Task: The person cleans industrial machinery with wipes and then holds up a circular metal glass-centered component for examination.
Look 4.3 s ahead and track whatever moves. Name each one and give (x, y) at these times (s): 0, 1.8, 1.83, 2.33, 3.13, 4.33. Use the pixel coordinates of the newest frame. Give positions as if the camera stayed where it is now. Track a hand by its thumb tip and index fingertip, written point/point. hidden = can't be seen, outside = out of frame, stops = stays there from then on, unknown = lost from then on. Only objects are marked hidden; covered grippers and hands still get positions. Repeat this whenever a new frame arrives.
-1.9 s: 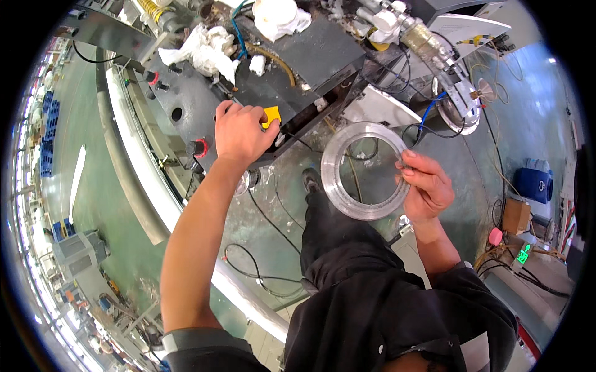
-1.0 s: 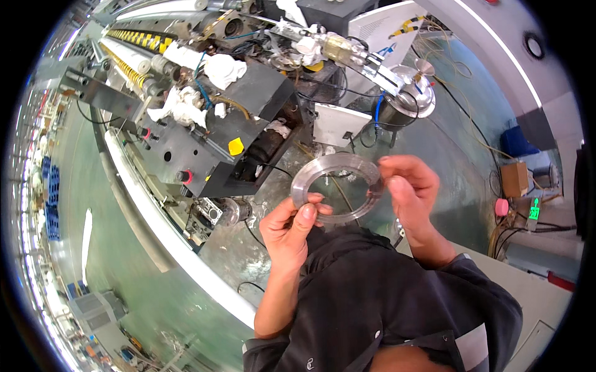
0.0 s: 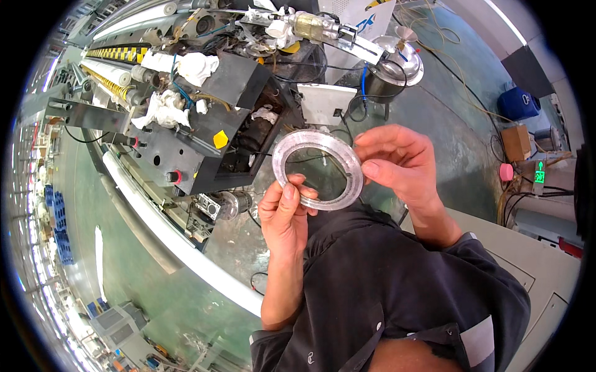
shiny metal ring: (318, 170) (366, 186) (367, 183) (372, 160) (368, 154) (363, 149)
left hand: (284, 189)/(296, 177) (321, 176)/(334, 177) (321, 176)/(334, 178) (333, 197)/(339, 187) (355, 203)/(334, 177) (341, 190)/(352, 181)
right hand: (368, 167)/(357, 138) (371, 144)/(398, 156) (373, 142)/(399, 155) (392, 116)/(408, 135) (392, 113)/(406, 133) (394, 115)/(400, 131)

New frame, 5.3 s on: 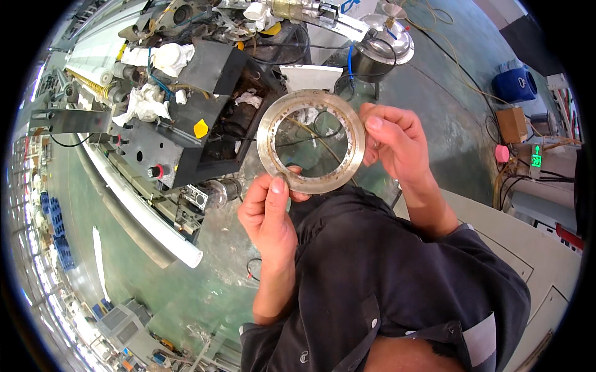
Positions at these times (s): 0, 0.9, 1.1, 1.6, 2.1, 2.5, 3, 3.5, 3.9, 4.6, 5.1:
shiny metal ring: (311, 141) (310, 151) (311, 154) (327, 164) (314, 153) (310, 175) (321, 156) (299, 148) hidden hidden hidden
left hand: (273, 182)/(287, 171) (277, 191)/(291, 177) (278, 194)/(290, 183) (297, 196)/(300, 188) (290, 190)/(292, 180) (298, 182)/(278, 157) (293, 185)/(284, 171) (240, 185)/(247, 188) (179, 147)/(173, 139) (193, 151)/(191, 147) (195, 148)/(193, 144)
right hand: (370, 119)/(365, 142) (369, 149)/(351, 141) (376, 151)/(353, 147) (374, 119)/(370, 153) (355, 145)/(342, 152) (331, 173)/(343, 171) (343, 150)/(350, 152) (309, 142)/(311, 151) (258, 135)/(258, 139) (234, 128)/(238, 129) (276, 146)/(282, 149)

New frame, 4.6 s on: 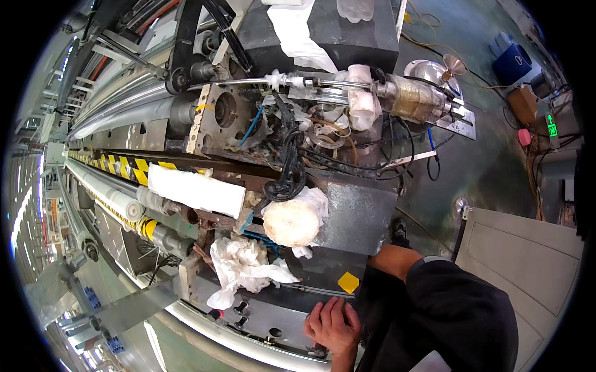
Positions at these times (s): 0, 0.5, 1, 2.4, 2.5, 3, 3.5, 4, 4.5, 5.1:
left hand: (344, 305)/(339, 301) (345, 301)/(341, 298) (353, 298)/(346, 302) (360, 293)/(352, 297) (360, 293)/(353, 297) (363, 292)/(355, 295) (364, 290)/(356, 292) unknown
right hand: (321, 231)/(324, 229) (373, 237)/(377, 237) (412, 235)/(412, 238) (415, 215)/(414, 216) (413, 216)/(413, 217) (424, 224)/(423, 223) (415, 213)/(414, 215) (412, 211)/(411, 211) (414, 215)/(413, 216) (408, 216)/(407, 218)

